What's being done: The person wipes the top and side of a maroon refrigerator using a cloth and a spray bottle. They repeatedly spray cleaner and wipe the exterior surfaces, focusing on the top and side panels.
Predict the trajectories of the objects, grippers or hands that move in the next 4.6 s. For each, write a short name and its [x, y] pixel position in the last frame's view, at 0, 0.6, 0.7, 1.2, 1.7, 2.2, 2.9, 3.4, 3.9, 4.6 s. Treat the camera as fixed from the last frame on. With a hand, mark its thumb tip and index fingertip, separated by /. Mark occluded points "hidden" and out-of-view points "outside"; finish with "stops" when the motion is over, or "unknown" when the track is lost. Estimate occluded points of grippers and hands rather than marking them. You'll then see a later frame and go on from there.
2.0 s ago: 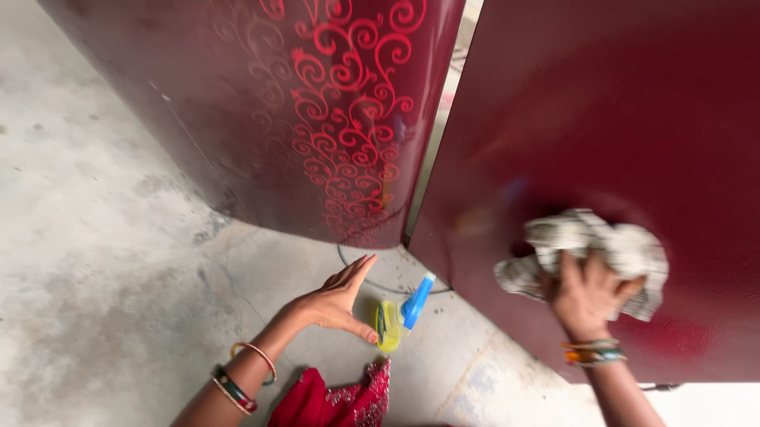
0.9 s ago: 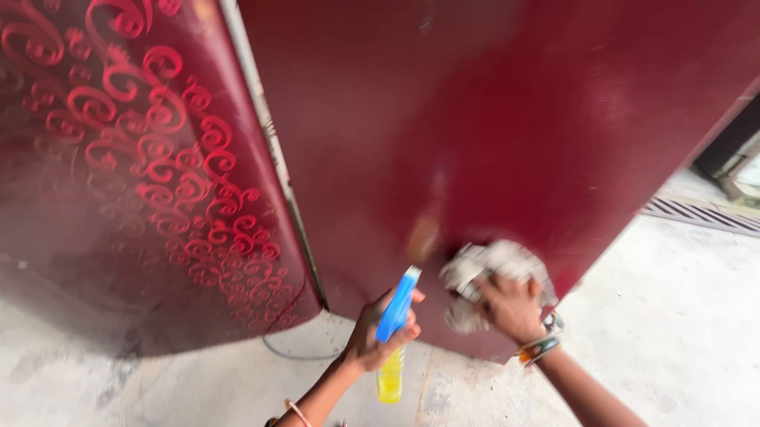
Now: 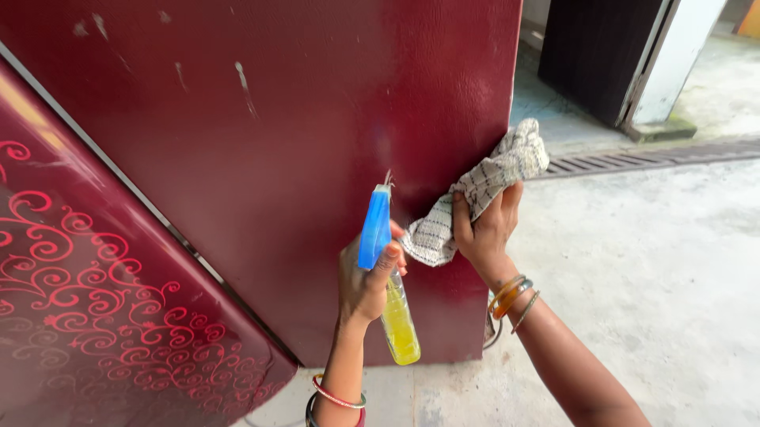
spray bottle with blue trigger head and yellow liquid: [389, 282] [330, 295] [316, 297] [248, 319] [251, 321] [259, 327] [211, 324] [179, 330] [168, 328] [155, 333]
white checked cloth: [481, 190] [362, 238] [365, 264] [469, 167] [357, 249] [439, 182] [357, 252] [309, 222] [397, 168] [323, 253]
left hand: [392, 243]/[401, 236] [332, 258]/[334, 226] [321, 254]/[321, 225] [258, 266]/[274, 243] [255, 279]/[279, 245] [261, 272]/[286, 249] [214, 265]/[219, 246] [187, 280]/[194, 250] [187, 284]/[183, 254] [175, 292]/[173, 263]
right hand: [461, 195]/[486, 167] [334, 283]/[329, 258] [324, 296]/[318, 275] [436, 190]/[460, 153] [343, 281]/[333, 264] [421, 216]/[431, 175] [357, 281]/[348, 262] [310, 262]/[290, 239] [378, 196]/[379, 153] [299, 283]/[282, 267]

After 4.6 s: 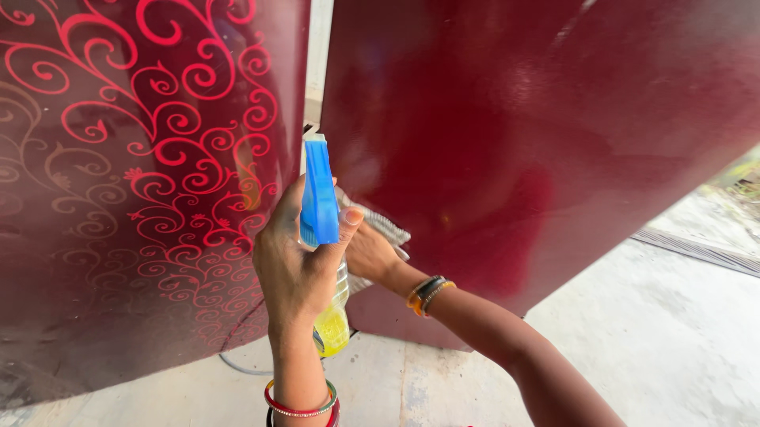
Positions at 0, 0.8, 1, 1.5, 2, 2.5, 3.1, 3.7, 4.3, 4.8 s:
spray bottle with blue trigger head and yellow liquid: [329, 251] [333, 260] [336, 255] [369, 250] [476, 253] [531, 241] [547, 234] [521, 242] [492, 231] [486, 220]
white checked cloth: [378, 228] [413, 220] [396, 242] [466, 227] [521, 240] [460, 289] [549, 223] [439, 314] [456, 319] [491, 209]
left hand: [362, 211]/[329, 180] [371, 216]/[338, 180] [380, 215]/[339, 176] [407, 208]/[376, 182] [509, 222]/[475, 208] [563, 216]/[523, 210] [582, 222]/[528, 206] [554, 214]/[517, 211] [531, 198]/[490, 199] [525, 199]/[476, 182]
right hand: [342, 252]/[326, 229] [400, 252]/[392, 227] [352, 260]/[341, 237] [458, 257]/[458, 236] [499, 254]/[521, 227] [455, 313]/[455, 293] [516, 236]/[545, 206] [448, 337]/[435, 321] [459, 339]/[443, 324] [462, 240]/[478, 216]

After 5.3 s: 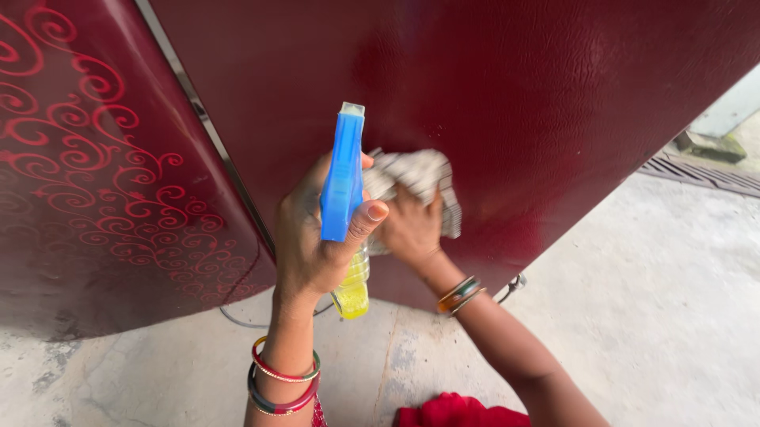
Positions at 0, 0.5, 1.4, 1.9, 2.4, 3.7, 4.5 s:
spray bottle with blue trigger head and yellow liquid: [348, 223] [306, 246] [160, 245] [155, 253] [226, 249] [492, 274] [558, 304]
white checked cloth: [412, 187] [422, 238] [372, 258] [334, 273] [533, 208] [475, 336] [564, 327]
left hand: [385, 207]/[366, 163] [339, 204]/[338, 158] [195, 249]/[167, 173] [193, 251]/[160, 179] [242, 249]/[264, 196] [535, 259]/[505, 234] [600, 290]/[557, 273]
right hand: [378, 216]/[382, 187] [412, 263]/[403, 240] [307, 190]/[274, 165] [311, 254]/[299, 224] [502, 216]/[527, 184] [459, 343]/[459, 339] [560, 309]/[533, 297]

